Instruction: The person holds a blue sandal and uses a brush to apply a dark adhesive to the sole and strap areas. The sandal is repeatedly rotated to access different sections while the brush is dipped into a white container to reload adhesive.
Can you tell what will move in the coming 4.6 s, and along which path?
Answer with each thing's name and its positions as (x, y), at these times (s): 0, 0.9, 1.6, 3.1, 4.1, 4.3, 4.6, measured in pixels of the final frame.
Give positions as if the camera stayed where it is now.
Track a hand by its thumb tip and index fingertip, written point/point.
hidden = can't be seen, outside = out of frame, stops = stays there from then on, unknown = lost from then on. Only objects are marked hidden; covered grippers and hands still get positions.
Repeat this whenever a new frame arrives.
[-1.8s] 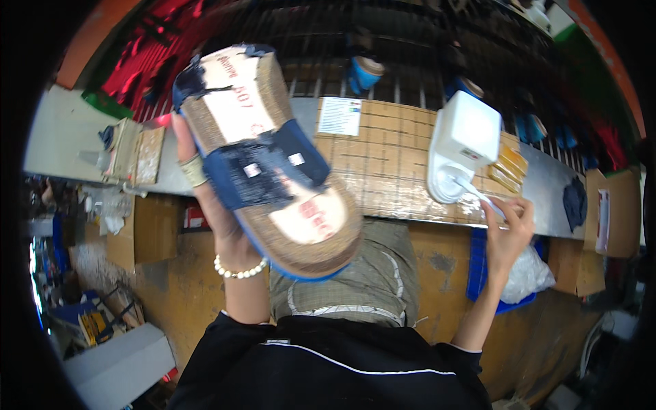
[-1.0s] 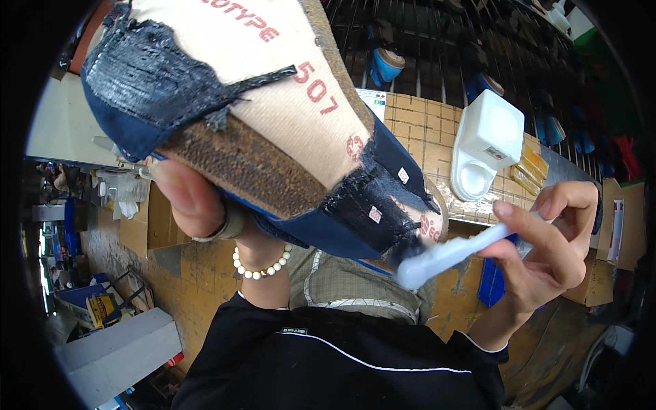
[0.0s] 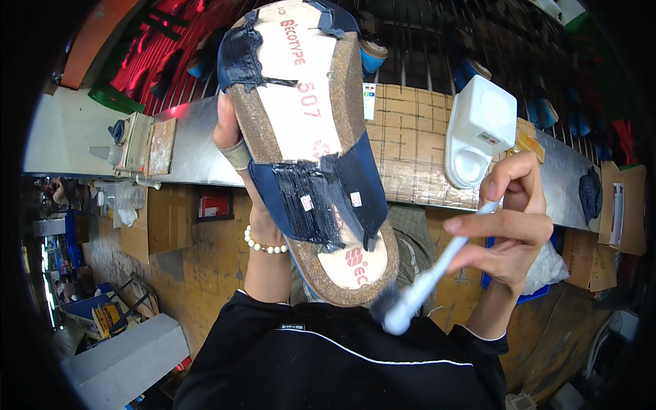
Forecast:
blue sandal with cork sole and navy straps: (308, 149) (321, 147) (154, 95) (399, 135) (400, 145) (350, 118) (334, 125)
white glue brush with dark bristles: (436, 272) (444, 245) (486, 180) (549, 143) (525, 206) (482, 165) (462, 143)
left hand: (201, 119)/(265, 68) (226, 114)/(292, 70) (104, 194)/(129, 50) (314, 297)/(229, 37) (285, 268)/(247, 23) (231, 197)/(209, 14) (197, 214)/(187, 15)
right hand: (438, 273)/(453, 214) (436, 248)/(453, 198) (495, 189)/(506, 189) (563, 156)/(592, 96) (519, 201)/(544, 121) (482, 189)/(518, 138) (495, 171)/(521, 122)

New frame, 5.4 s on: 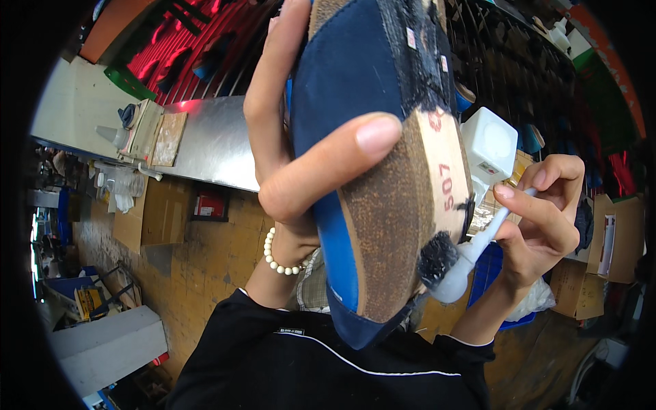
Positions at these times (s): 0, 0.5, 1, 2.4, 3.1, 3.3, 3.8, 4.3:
blue sandal with cork sole and navy straps: (377, 143) (363, 144) (362, 149) (389, 164) (384, 161) (383, 164) (366, 157) (213, 151)
white glue brush with dark bristles: (474, 248) (462, 276) (465, 257) (469, 241) (466, 228) (471, 213) (473, 254) (485, 206)
left hand: (293, 133)/(247, 29) (380, 119)/(297, 83) (391, 109)/(312, 73) (407, 114)/(346, 67) (405, 119)/(353, 66) (410, 119)/(346, 62) (394, 133)/(312, 59) (262, 121)/(186, 85)
right hand: (463, 246)/(498, 188) (464, 267)/(496, 205) (458, 257)/(492, 204) (475, 260)/(496, 197) (480, 249)/(507, 199) (497, 236)/(516, 194) (476, 247)/(497, 207) (492, 217)/(501, 215)

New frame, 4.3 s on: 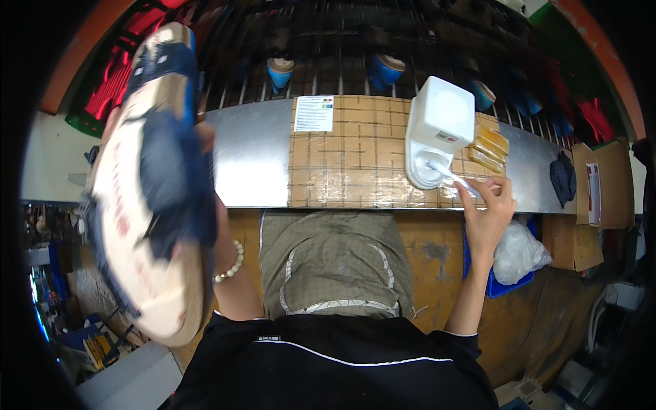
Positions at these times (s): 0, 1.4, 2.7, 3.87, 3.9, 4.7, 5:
blue sandal with cork sole and navy straps: (154, 184) (180, 187) (209, 183) (143, 147) (144, 124) (215, 58) (188, 72)
blue sandal with cork sole and navy straps: (280, 68) (280, 68) (280, 68) (280, 68) (280, 68) (280, 68) (259, 67)
white glue brush with dark bristles: (453, 176) (374, 250) (370, 231) (476, 119) (477, 123) (467, 126) (460, 134)
left hand: (188, 146)/(121, 129) (256, 113)/(202, 85) (299, 108)/(254, 74) (164, 167)/(201, 116) (164, 155)/(203, 110) (211, 72)/(213, 76) (279, 75)/(252, 52)
right hand: (462, 187)/(471, 183) (363, 258)/(392, 205) (374, 242)/(392, 194) (472, 134)/(476, 129) (472, 139)/(475, 134) (463, 136)/(464, 134) (454, 148)/(461, 138)

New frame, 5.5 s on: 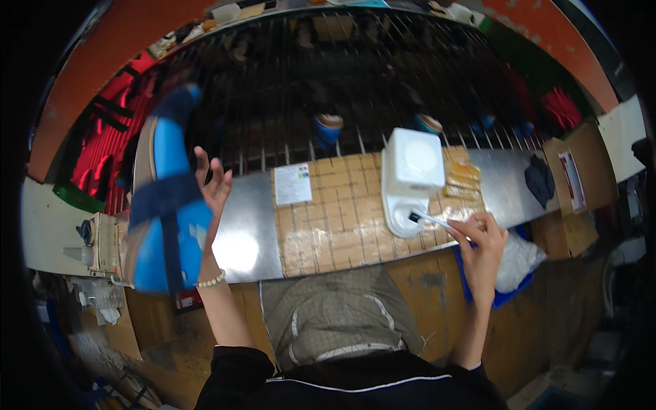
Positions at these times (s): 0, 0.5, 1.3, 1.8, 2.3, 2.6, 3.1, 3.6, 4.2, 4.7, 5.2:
blue sandal with cork sole and navy straps: (167, 195) (185, 258) (283, 256) (328, 252) (344, 261) (345, 265) (356, 271) (349, 274) (322, 280) (331, 273) (333, 267)
white glue brush with dark bristles: (436, 220) (428, 218) (384, 278) (363, 225) (401, 162) (402, 264) (412, 286) (407, 310) (393, 257) (400, 248) (393, 304)
left hand: (157, 181)/(194, 147) (163, 254)/(196, 202) (271, 316)/(299, 227) (321, 369)/(323, 251) (339, 401)/(311, 226) outside/(306, 219) (327, 408)/(310, 226) (325, 373)/(327, 236) (249, 317)/(309, 224) (242, 318)/(322, 225) (242, 316)/(348, 216)
right hand: (454, 231)/(456, 223) (440, 226)/(446, 219) (387, 290)/(406, 244) (378, 258)/(410, 207) (410, 204)/(436, 169) (393, 271)/(412, 217) (406, 281)/(413, 217) (409, 290)/(411, 234) (395, 262)/(404, 217) (414, 257)/(426, 207) (405, 292)/(414, 238)

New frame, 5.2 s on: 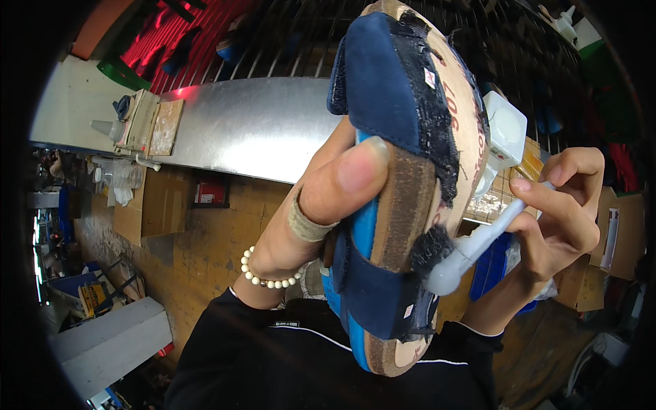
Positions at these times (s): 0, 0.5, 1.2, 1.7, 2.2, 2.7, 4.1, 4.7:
blue sandal with cork sole and navy straps: (408, 184) (419, 192) (401, 185) (338, 170) (272, 122) (288, 114) (304, 135) (335, 146)
white glue brush with dark bristles: (477, 241) (490, 230) (468, 275) (491, 211) (498, 198) (455, 227) (442, 277) (432, 246)
left hand: (395, 125)/(465, 124) (377, 133)/(455, 133) (354, 65)/(436, 88) (223, 123)/(295, 95) (184, 98)/(240, 68) (172, 139)/(208, 69) (200, 106)/(244, 69) (246, 86)/(297, 58)
right hand: (498, 230)/(520, 176) (504, 220)/(530, 165) (483, 264)/(504, 206) (497, 223)/(509, 192) (505, 210)/(514, 209) (464, 251)/(496, 196) (440, 266)/(468, 212) (436, 254)/(456, 199)

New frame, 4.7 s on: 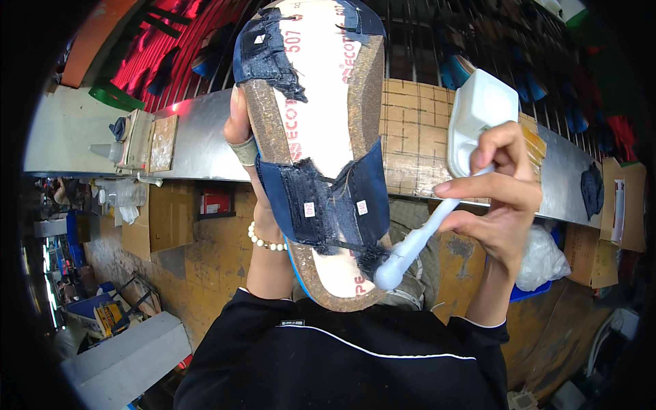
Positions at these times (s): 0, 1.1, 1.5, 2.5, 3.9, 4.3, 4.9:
blue sandal with cork sole and navy straps: (316, 143) (160, 112) (329, 116) (399, 159) (324, 131) (358, 142) (347, 134)
white glue brush with dark bristles: (422, 234) (487, 177) (518, 174) (550, 121) (464, 161) (489, 141) (476, 228)
left hand: (222, 98)/(270, 63) (142, 173)/(116, 86) (342, 121)/(283, 71) (394, 192)/(393, 232) (330, 117)/(242, 21) (364, 138)/(358, 158) (370, 104)/(314, 55)
right hand: (428, 241)/(442, 183) (498, 187)/(507, 188) (530, 182)/(527, 171) (560, 136)/(588, 94) (477, 194)/(515, 135) (503, 156)/(535, 100) (462, 230)/(496, 155)

